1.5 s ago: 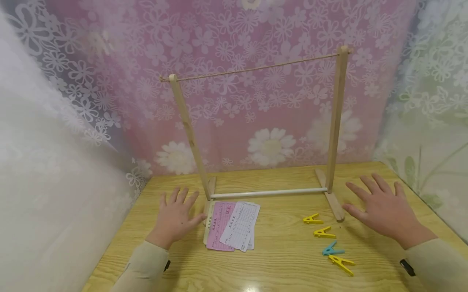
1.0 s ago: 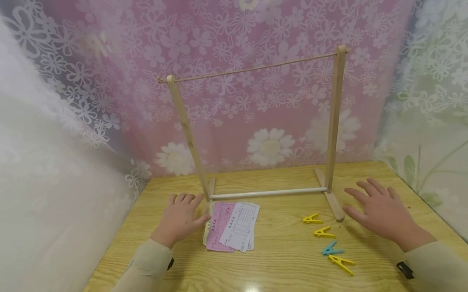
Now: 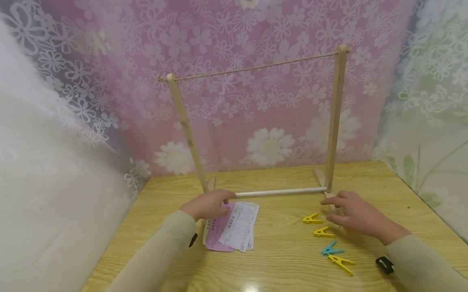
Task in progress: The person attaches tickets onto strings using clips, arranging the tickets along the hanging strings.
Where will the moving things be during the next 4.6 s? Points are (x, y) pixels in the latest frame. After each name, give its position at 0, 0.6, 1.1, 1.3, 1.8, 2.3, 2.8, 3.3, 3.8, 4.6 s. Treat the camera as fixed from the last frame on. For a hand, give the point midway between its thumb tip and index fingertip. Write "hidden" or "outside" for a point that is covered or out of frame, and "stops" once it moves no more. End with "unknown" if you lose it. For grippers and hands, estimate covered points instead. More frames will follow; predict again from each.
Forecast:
white paper ticket: (238, 225) (239, 225) (239, 226) (239, 226) (239, 225) (239, 226) (243, 226) (241, 225) (242, 223) (249, 216)
yellow plastic clip: (312, 220) (312, 220) (312, 220) (312, 220) (312, 218) (313, 219) (316, 216) (319, 213) (318, 207) (318, 185)
left hand: (238, 202) (245, 202) (245, 207) (245, 207) (245, 204) (243, 205) (243, 201) (244, 199) (243, 197) (247, 192)
right hand: (327, 210) (325, 214) (323, 216) (323, 216) (320, 218) (321, 216) (325, 214) (326, 211) (322, 204) (321, 183)

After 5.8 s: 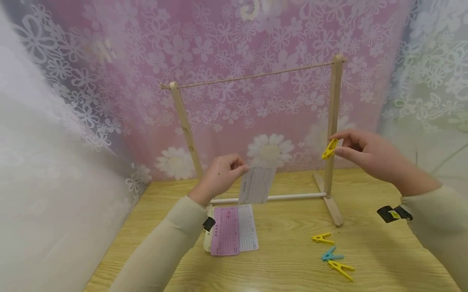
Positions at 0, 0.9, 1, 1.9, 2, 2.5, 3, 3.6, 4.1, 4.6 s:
white paper ticket: (257, 185) (271, 155) (272, 152) (291, 124) (293, 121) (302, 112) (306, 104) stops
yellow plastic clip: (330, 149) (339, 103) (339, 96) (327, 55) (326, 55) (323, 57) (319, 65) (317, 67) (319, 63) (317, 63)
left hand: (252, 170) (266, 135) (268, 132) (284, 104) (287, 102) (297, 91) (302, 83) (305, 83) (298, 91) (292, 100)
right hand: (335, 146) (345, 98) (346, 91) (335, 48) (334, 48) (329, 48) (324, 55) (324, 61) (328, 58) (333, 62)

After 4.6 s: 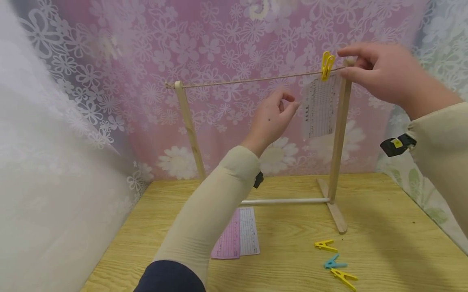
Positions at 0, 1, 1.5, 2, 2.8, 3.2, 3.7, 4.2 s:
left hand: (300, 103) (275, 132) (259, 154) (250, 172) (234, 196) (228, 204) (227, 211) (228, 216)
right hand: (344, 64) (353, 111) (349, 139) (341, 163) (338, 198) (335, 211) (334, 221) (332, 230)

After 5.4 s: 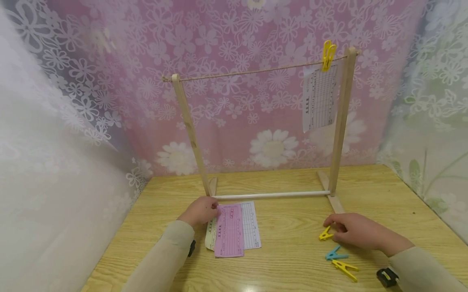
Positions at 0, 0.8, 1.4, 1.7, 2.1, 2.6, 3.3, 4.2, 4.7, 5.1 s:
pink paper ticket: (229, 230) (230, 230) (233, 231) (236, 232) (245, 227) (250, 202) (248, 179) (261, 146) (272, 125) (273, 114)
yellow plastic clip: (326, 234) (326, 231) (328, 224) (328, 216) (332, 202) (334, 185) (326, 146) (304, 91) (296, 63) (289, 58)
left hand: (224, 211) (226, 205) (227, 206) (229, 206) (238, 203) (242, 190) (243, 160) (252, 127) (262, 106) (263, 96)
right hand: (330, 232) (332, 227) (334, 221) (335, 214) (338, 202) (338, 183) (331, 141) (310, 85) (306, 55) (300, 48)

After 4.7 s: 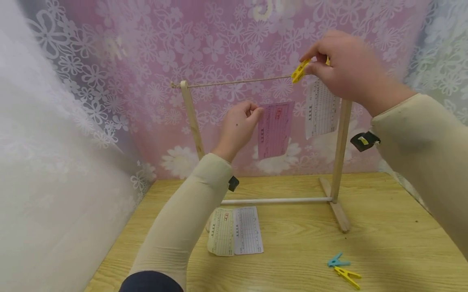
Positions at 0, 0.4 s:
pink paper ticket: (276, 130) (277, 120)
left hand: (266, 112) (268, 102)

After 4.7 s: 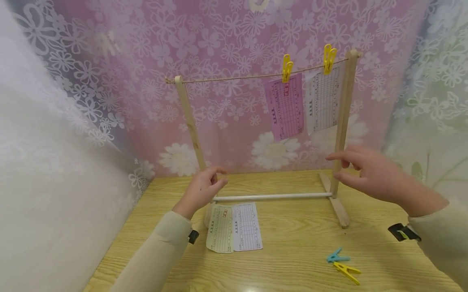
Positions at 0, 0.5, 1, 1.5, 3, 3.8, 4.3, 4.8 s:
blue plastic clip: (337, 256) (337, 256) (337, 256) (337, 256) (337, 256) (336, 255) (335, 249) (336, 241)
left hand: (233, 177) (227, 189) (224, 204) (224, 208) (220, 214) (215, 215) (215, 212) (216, 210)
right hand: (333, 168) (336, 191) (341, 209) (340, 224) (342, 250) (339, 248) (343, 245) (343, 238)

